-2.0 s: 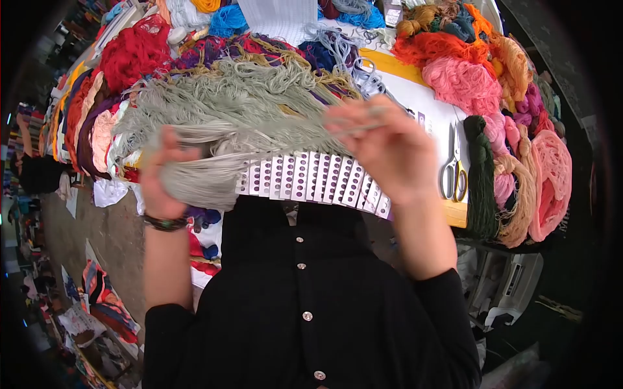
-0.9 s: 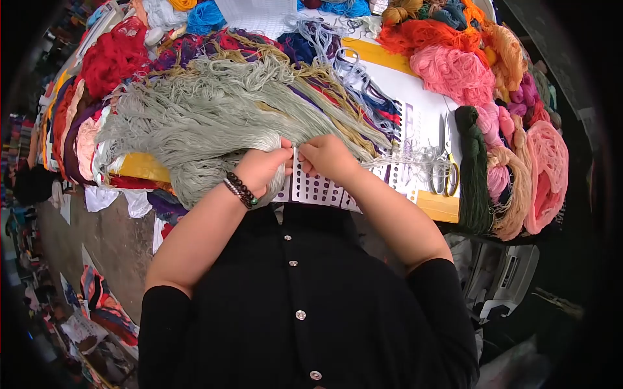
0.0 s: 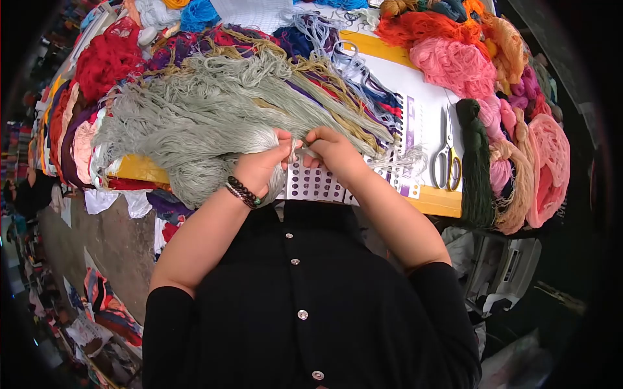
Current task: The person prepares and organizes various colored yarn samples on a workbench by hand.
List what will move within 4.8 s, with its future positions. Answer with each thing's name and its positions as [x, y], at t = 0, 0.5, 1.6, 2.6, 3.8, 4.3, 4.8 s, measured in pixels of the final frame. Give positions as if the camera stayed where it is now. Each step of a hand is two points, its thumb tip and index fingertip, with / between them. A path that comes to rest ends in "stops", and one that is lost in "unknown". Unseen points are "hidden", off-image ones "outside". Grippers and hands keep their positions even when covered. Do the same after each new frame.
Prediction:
silver-grey yarn skein: [243, 144] [237, 144] [149, 150] [254, 158] [233, 163] [237, 166] [237, 160]
thin bunch of grey yarn strands: [300, 150] [298, 149] [201, 119] hidden hidden hidden hidden
left hand: [291, 145]/[291, 137] [288, 145]/[286, 131] [110, 110]/[122, 100] [288, 178]/[302, 147] [268, 184]/[277, 147] [275, 184]/[285, 147] [262, 156]/[281, 155]
right hand: [313, 147]/[308, 142] [312, 146]/[307, 144] [309, 149]/[308, 147] [320, 161]/[314, 164] [278, 171]/[272, 171] [281, 176]/[278, 180] [300, 164]/[298, 161]

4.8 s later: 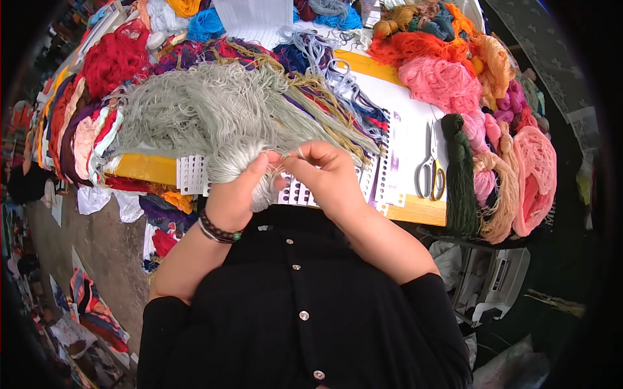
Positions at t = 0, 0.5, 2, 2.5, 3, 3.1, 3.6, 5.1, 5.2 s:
silver-grey yarn skein: [237, 159] [159, 134] [253, 145] [251, 143] [260, 148] [263, 149] [173, 141] [241, 172] [243, 171]
thin bunch of grey yarn strands: [287, 156] [381, 146] [393, 167] [391, 167] [309, 159] [312, 159] [233, 123] hidden hidden
left hand: [259, 155]/[276, 156] [110, 124]/[109, 117] [298, 155]/[297, 152] [290, 156]/[290, 151] [304, 157]/[306, 146] [305, 160]/[309, 148] [150, 99]/[160, 89] [272, 184]/[278, 154] [275, 188]/[283, 158]
right hand: [293, 164]/[292, 161] [469, 138]/[465, 139] [310, 158]/[307, 166] [312, 158]/[309, 161] [322, 154]/[318, 149] [319, 153]/[316, 151] [311, 161]/[309, 159] [274, 176]/[273, 184] [276, 176]/[276, 186]

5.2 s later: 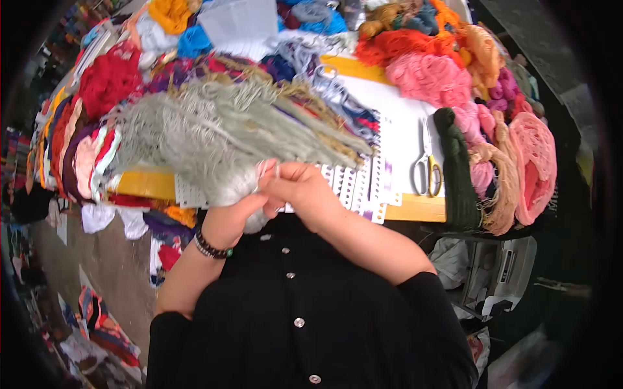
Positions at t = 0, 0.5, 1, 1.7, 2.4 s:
silver-grey yarn skein: [234, 181] [228, 177] [221, 176] [223, 176] [225, 181]
left hand: [265, 195]/[271, 166] [249, 178]/[261, 169] [248, 181]/[261, 171] [249, 184]/[262, 168] [227, 172]/[238, 154]
right hand: [265, 184]/[266, 194] [278, 172]/[265, 175] [277, 180]/[264, 172] [274, 178]/[267, 178] [294, 154]/[300, 147]

